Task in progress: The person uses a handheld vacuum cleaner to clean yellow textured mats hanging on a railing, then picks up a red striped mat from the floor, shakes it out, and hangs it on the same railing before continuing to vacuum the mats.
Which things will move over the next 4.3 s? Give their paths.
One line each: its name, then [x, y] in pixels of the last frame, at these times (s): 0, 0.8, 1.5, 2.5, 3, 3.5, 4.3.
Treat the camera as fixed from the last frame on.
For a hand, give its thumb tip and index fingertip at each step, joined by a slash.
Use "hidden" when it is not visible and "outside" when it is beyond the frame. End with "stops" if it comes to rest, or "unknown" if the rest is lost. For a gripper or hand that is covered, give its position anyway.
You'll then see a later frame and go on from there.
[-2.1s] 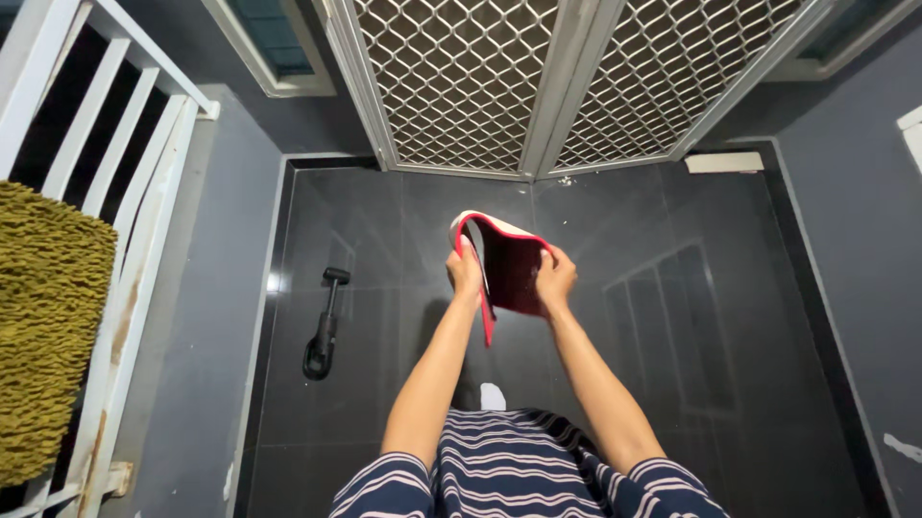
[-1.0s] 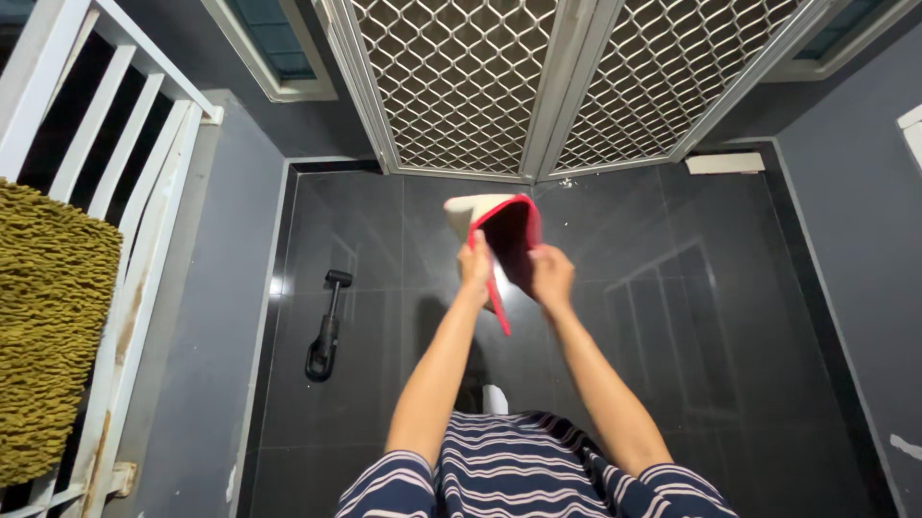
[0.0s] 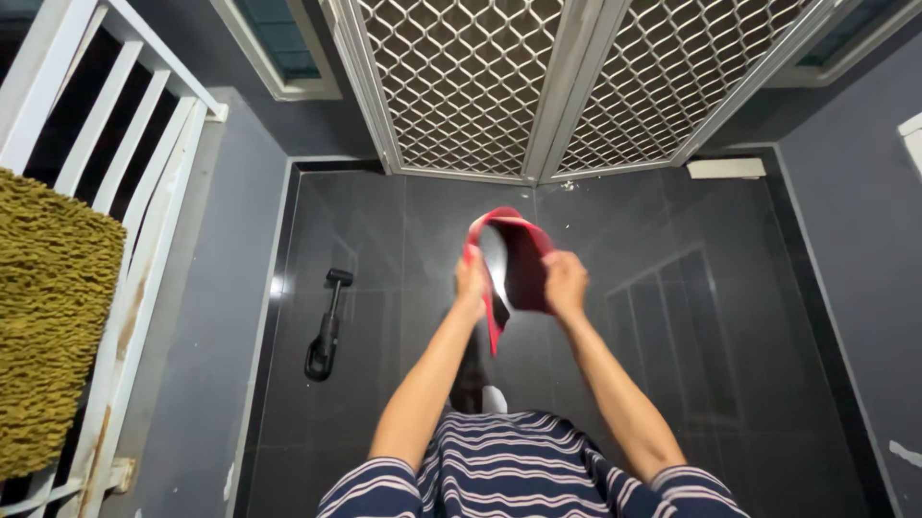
red striped mat: [514, 256] [497, 240] [490, 264] [526, 250] [506, 237] [515, 239] [509, 246]
left hand: [474, 247]/[479, 240] [492, 236]/[497, 229] [464, 225]/[476, 220] [506, 270]/[504, 257] [475, 261]/[484, 260] [487, 260]/[495, 249] [487, 259]/[489, 251]
right hand: [545, 263]/[539, 262] [524, 256]/[523, 255] [535, 284]/[540, 266] [514, 266]/[509, 281] [532, 273]/[530, 281] [520, 265]/[514, 262] [526, 276]/[522, 279]

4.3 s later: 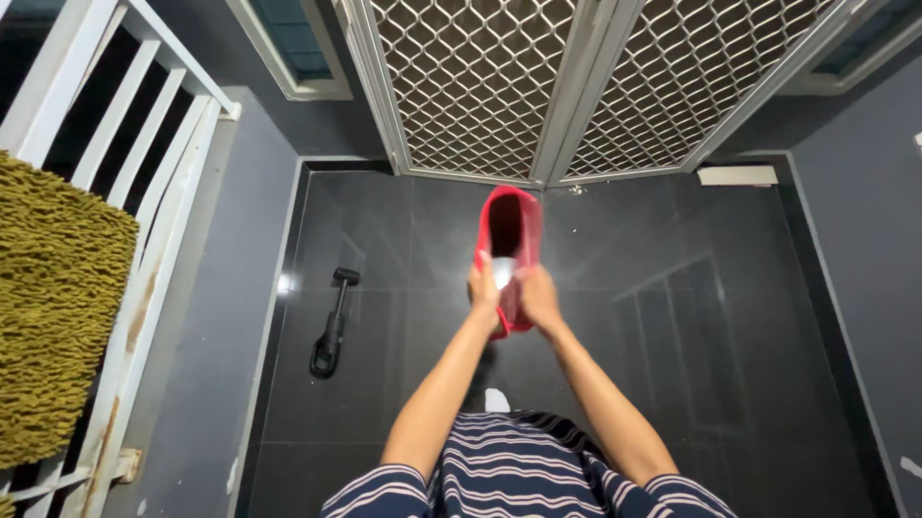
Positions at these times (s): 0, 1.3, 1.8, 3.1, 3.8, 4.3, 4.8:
red striped mat: [509, 242] [523, 263] [551, 257] [502, 258] [472, 261] [404, 270] [386, 323]
left hand: [487, 254]/[488, 246] [476, 241]/[491, 238] [493, 270]/[468, 231] [453, 212]/[468, 208] [392, 193]/[412, 184] [265, 261]/[280, 257] [232, 365]/[249, 366]
right hand: [525, 272]/[520, 275] [596, 268]/[596, 273] [579, 228]/[567, 216] [536, 252]/[523, 260] [509, 282]/[490, 282] [503, 211]/[484, 221] [461, 238]/[444, 254]

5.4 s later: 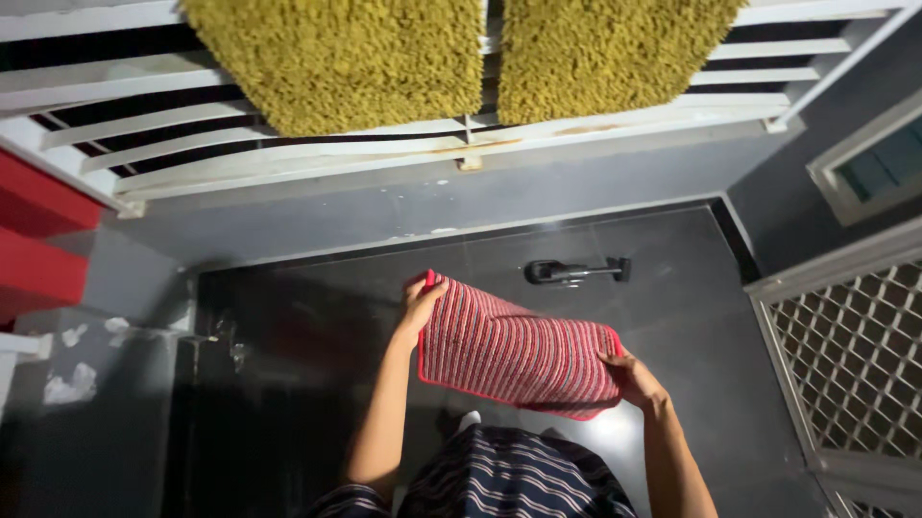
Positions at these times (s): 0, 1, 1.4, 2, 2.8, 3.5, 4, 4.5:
red striped mat: [516, 353] [550, 345] [620, 312] [704, 229] outside [716, 15] [736, 3] [722, 10]
left hand: [445, 284]/[446, 285] [479, 283]/[481, 286] [550, 260]/[550, 264] [643, 180]/[641, 176] outside outside outside [660, 16]/[637, 22]
right hand: [604, 352]/[595, 336] [638, 367]/[635, 349] [725, 344]/[714, 338] [845, 232]/[830, 227] outside outside outside outside

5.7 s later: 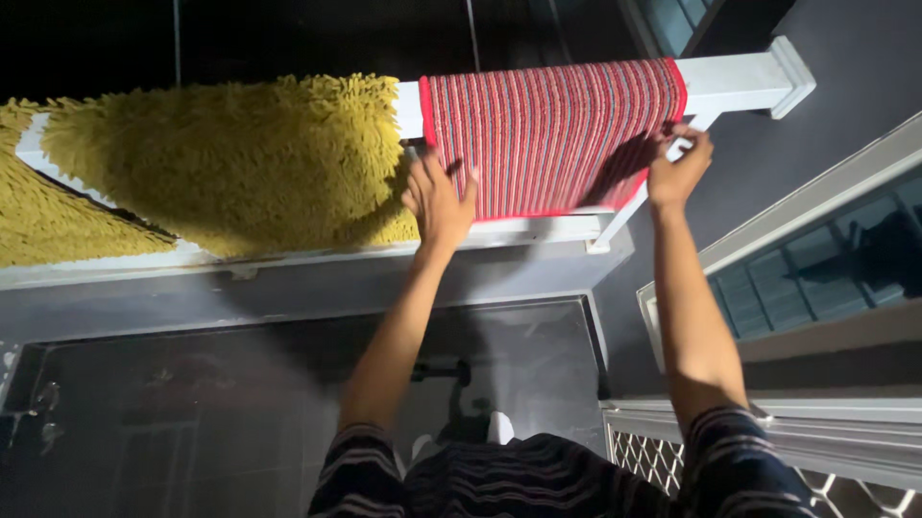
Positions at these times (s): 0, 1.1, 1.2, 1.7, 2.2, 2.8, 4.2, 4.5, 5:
red striped mat: [547, 137] [485, 417] stops
black handheld vacuum cleaner: [419, 373] [419, 373] [419, 373] [419, 373] [419, 373] [419, 373] [385, 425] [386, 447] [411, 455]
left hand: [476, 175]/[435, 150] [460, 440]/[443, 410] [458, 445]/[444, 409] [427, 447]/[427, 404] [384, 454]/[376, 420] [350, 413]/[346, 386] [387, 443]/[380, 453] [392, 469]/[390, 483] outside/[401, 510]
right hand: [660, 135]/[679, 131] [473, 443]/[488, 414] [465, 443]/[481, 410] [433, 444]/[440, 402] [399, 450]/[406, 413] [377, 428]/[381, 405] [382, 476]/[398, 454] outside/[387, 498] outside/[395, 515]

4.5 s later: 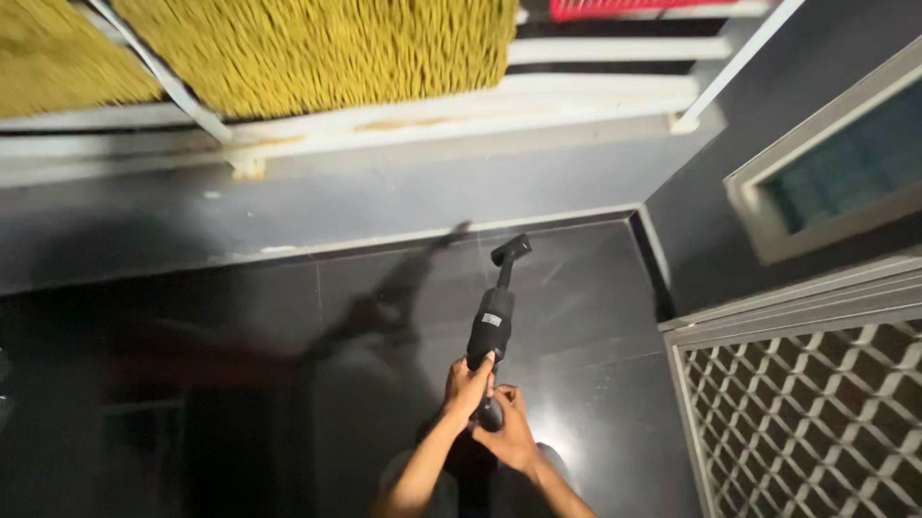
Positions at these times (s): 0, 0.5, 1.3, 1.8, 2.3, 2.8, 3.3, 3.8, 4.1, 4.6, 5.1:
black handheld vacuum cleaner: [491, 322] [601, 246] [784, 139] [833, 98] [709, 49] outside outside [703, 19] [691, 83] [698, 103] outside
left hand: [492, 356]/[490, 372] [625, 365]/[593, 339] [871, 263]/[757, 169] outside outside outside outside outside [764, 32]/outside outside outside
right hand: [473, 428]/[486, 392] [543, 422]/[562, 363] [844, 366]/[782, 395] outside/[875, 451] [718, 318]/[729, 320] [705, 60]/[702, 111] [732, 66]/[731, 134] [731, 228]/[733, 282] [719, 307]/[721, 340] [714, 375]/[724, 384] [725, 84]/[713, 147]

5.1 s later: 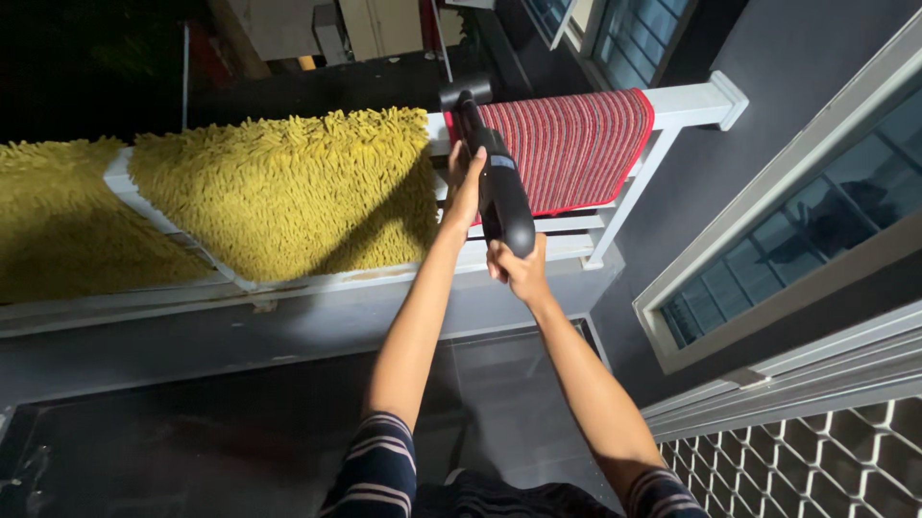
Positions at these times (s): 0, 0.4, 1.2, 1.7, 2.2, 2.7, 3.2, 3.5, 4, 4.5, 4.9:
black handheld vacuum cleaner: [497, 167] [491, 169] [507, 230] [510, 253] [494, 210] [483, 161] [504, 209] [510, 241] [516, 264] [516, 198] [512, 184]
left hand: [480, 152]/[466, 138] [486, 167]/[463, 152] [508, 219]/[476, 194] [511, 246]/[481, 217] [494, 204]/[465, 175] [481, 147]/[455, 130] [504, 197]/[479, 170] [513, 233]/[485, 201] [518, 254]/[489, 226] [516, 184]/[484, 159] [515, 169]/[486, 147]
right hand: [497, 244]/[498, 264] [493, 236]/[497, 261] [509, 316]/[507, 333] [511, 342]/[511, 358] [509, 275]/[500, 301] [488, 201]/[487, 229] [512, 266]/[510, 295] [519, 306]/[516, 336] [524, 332]/[523, 363] [528, 259]/[527, 295] [523, 232]/[526, 265]

